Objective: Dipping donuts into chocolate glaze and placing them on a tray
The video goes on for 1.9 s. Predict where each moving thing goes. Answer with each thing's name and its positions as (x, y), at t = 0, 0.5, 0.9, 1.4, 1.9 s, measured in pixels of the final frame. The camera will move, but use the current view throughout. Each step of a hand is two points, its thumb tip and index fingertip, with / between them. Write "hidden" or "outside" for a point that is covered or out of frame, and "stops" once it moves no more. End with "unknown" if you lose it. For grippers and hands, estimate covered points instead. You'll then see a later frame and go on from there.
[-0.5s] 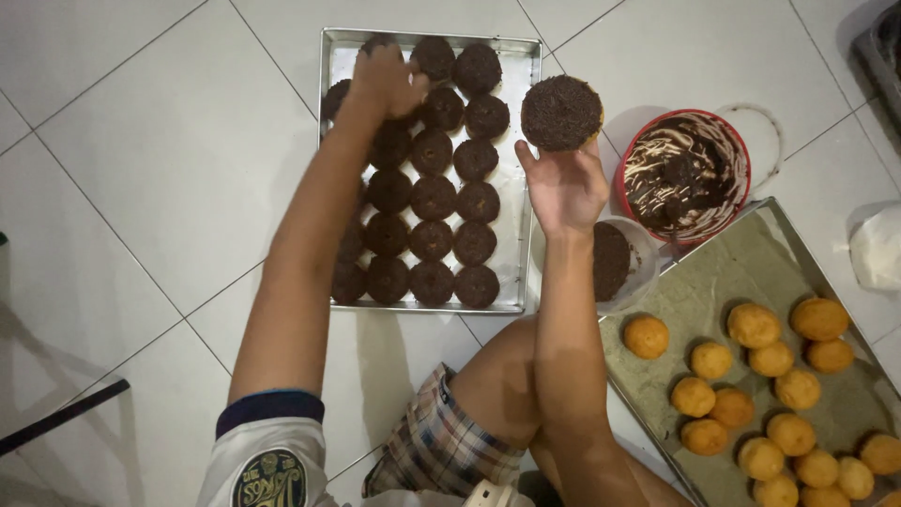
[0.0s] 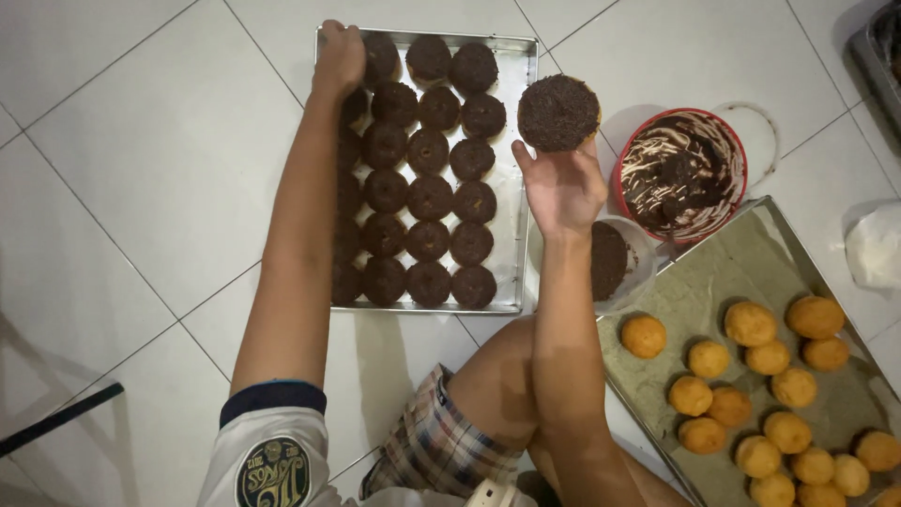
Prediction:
chocolate sprinkle donut: (558, 113) (558, 114) (534, 117) (383, 59) (366, 72)
chocolate sprinkle donut: (376, 59) (398, 60) (399, 63) hidden hidden
left hand: (349, 29)/(345, 29) (375, 25)/(370, 22) (246, 59)/(264, 51) (251, 98)/(258, 77) (256, 82)/(264, 62)
right hand: (568, 151)/(574, 109) (571, 153)/(575, 109) (546, 150)/(551, 107) (398, 77)/(399, 43) (380, 75)/(377, 53)

